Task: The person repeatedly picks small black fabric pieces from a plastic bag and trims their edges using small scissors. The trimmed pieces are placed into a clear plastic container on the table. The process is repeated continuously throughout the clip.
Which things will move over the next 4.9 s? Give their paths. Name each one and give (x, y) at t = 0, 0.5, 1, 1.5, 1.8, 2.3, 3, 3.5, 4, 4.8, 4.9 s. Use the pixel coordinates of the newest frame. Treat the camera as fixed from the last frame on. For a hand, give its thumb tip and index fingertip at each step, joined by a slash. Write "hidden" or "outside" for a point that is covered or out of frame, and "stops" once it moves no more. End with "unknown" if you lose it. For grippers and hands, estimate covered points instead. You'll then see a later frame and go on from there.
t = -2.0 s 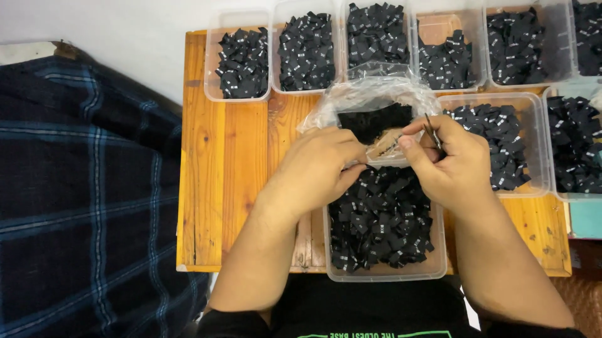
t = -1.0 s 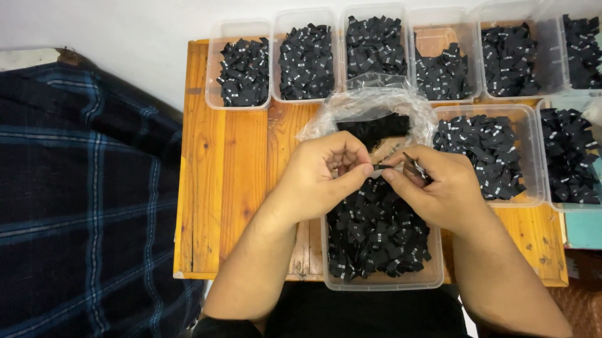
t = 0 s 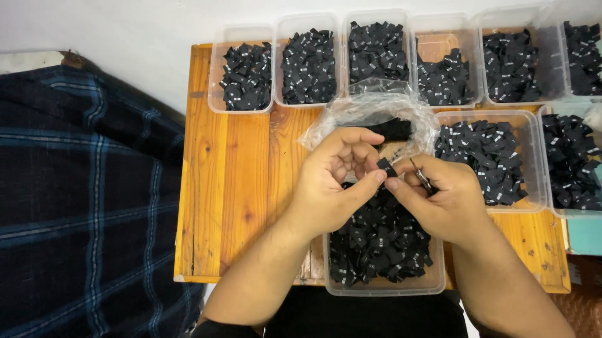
small black thread snips: (422, 178) (425, 176) (423, 176) (430, 170) (426, 171) (434, 173) (436, 172) (440, 169) (462, 154) (462, 152) (456, 155)
small black fabric label: (387, 168) (380, 163) (388, 172) (384, 172) (381, 165) (391, 173) (393, 179) (396, 175) (408, 165) (407, 164) (402, 167)
left hand: (384, 173)/(381, 138) (375, 165)/(372, 137) (391, 171)/(391, 158) (382, 172)/(375, 165) (374, 166)/(375, 154) (390, 173)/(390, 158) (395, 185)/(388, 139) (399, 179)/(400, 167) (394, 184)/(400, 162) (398, 194)/(398, 147) (404, 193)/(406, 159)
right hand: (393, 179)/(393, 177) (395, 179)/(393, 173) (396, 179)/(394, 176) (399, 174)/(399, 172) (403, 163)/(399, 169) (401, 173)/(400, 169) (404, 177)/(399, 172) (405, 175)/(403, 169) (426, 154)/(423, 159) (429, 157)/(423, 160) (423, 160)/(418, 159)

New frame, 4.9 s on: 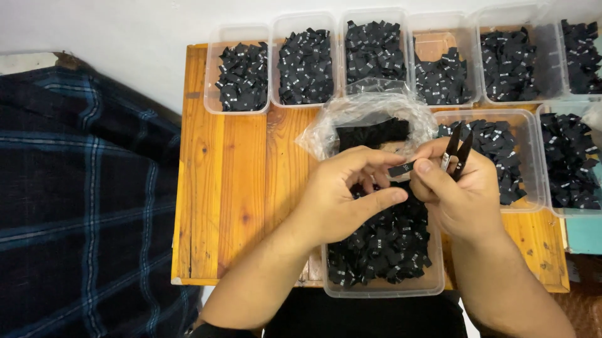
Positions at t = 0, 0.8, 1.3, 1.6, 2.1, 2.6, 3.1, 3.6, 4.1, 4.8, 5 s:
small black thread snips: (455, 157) (444, 160) (438, 167) (444, 162) (397, 173) (392, 179) stops
small black fabric label: (401, 169) (395, 168) (396, 171) (386, 163) (374, 162) (374, 168) stops
left hand: (403, 195)/(404, 162) (388, 173)/(390, 170) (395, 173)/(395, 170) (383, 166)/(387, 157) (374, 164)/(375, 156) (375, 167)/(378, 167) (378, 169)/(381, 170) (377, 170)/(381, 168) (375, 166)/(378, 165) (379, 168)/(381, 166) (381, 168)/(381, 167)
right hand: (422, 162)/(417, 161) (411, 168)/(403, 162) (403, 169)/(402, 169) (412, 165)/(408, 162) (401, 174)/(393, 196) (399, 179)/(389, 197) stops

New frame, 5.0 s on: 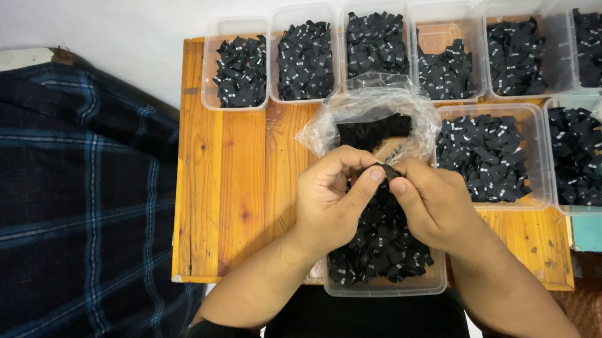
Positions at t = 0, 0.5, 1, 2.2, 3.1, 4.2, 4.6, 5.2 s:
small black fabric label: (377, 164) (382, 167) (370, 148) (385, 171) (384, 174) (384, 174) (382, 175) (377, 165)
left hand: (382, 166)/(381, 164) (384, 165)/(384, 159) (362, 155)/(370, 143) (380, 171)/(387, 167) (379, 175)/(386, 173) (378, 176)/(384, 175) (378, 176)/(385, 178) (374, 168)/(378, 171)
right hand: (398, 174)/(391, 193) (405, 174)/(393, 190) (410, 171)/(393, 183) (402, 179)/(396, 192) (401, 183)/(394, 195) (400, 182)/(398, 201) (399, 182)/(400, 201) (394, 169)/(402, 196)

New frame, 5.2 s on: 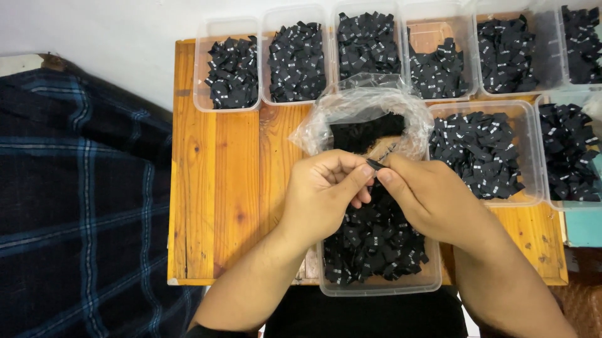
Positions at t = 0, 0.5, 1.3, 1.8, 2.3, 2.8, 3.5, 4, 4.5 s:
small black thread snips: (378, 166) (391, 159) (423, 155) (426, 157) (537, 109) (575, 93) (516, 115) (397, 157) (416, 156)
left hand: (367, 167)/(371, 169) (370, 166)/(374, 161) (354, 163)/(376, 151) (369, 173)/(385, 155) (348, 146)/(358, 138) (348, 141)/(367, 137) (365, 140)/(377, 136) (382, 170)/(387, 139) (340, 158)/(362, 148)
right hand: (387, 167)/(395, 194) (400, 158)/(400, 190) (395, 161)/(395, 154) (394, 160)/(394, 150) (484, 105)/(491, 101) (547, 88)/(551, 82) (481, 108)/(497, 72) (394, 158)/(390, 135) (420, 162)/(402, 126)

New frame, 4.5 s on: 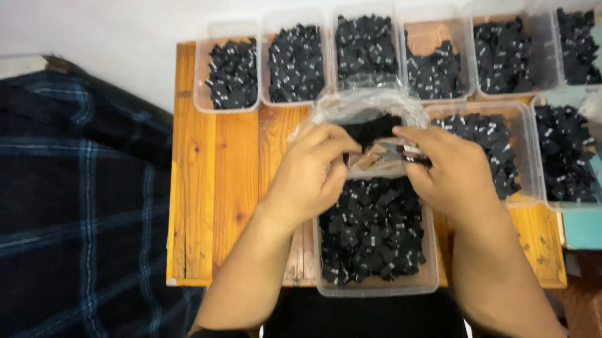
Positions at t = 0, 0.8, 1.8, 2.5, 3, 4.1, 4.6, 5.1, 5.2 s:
small black thread snips: (412, 157) (415, 154) (415, 166) (426, 157) (437, 161) (422, 165) (425, 172) stops
small black fabric label: hidden hidden (378, 168) (383, 152) (388, 160) stops
left hand: (337, 158)/(358, 148) (360, 197)/(357, 195) (374, 170)/(373, 171) (386, 163)/(392, 145) (386, 171)/(386, 152) (376, 165)/(381, 148) (382, 166)/(382, 154) stops
right hand: (417, 162)/(399, 127) (417, 162)/(398, 126) (389, 165)/(386, 155) (399, 144)/(392, 145) (403, 151)/(395, 143) (395, 155)/(396, 148) (390, 165)/(388, 156) stops

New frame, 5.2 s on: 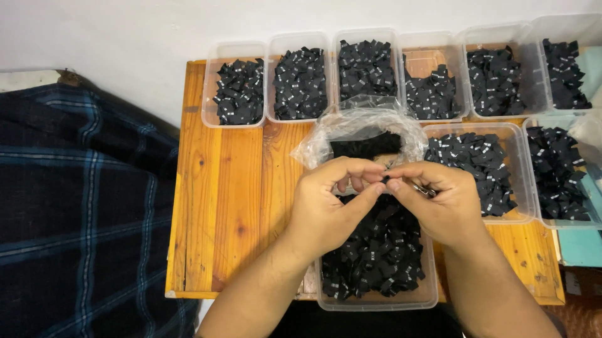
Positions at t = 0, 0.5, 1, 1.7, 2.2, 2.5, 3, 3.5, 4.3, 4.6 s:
small black thread snips: (424, 190) (428, 189) (432, 187) (436, 188) (432, 192) (436, 192) (430, 191) (433, 196) stops

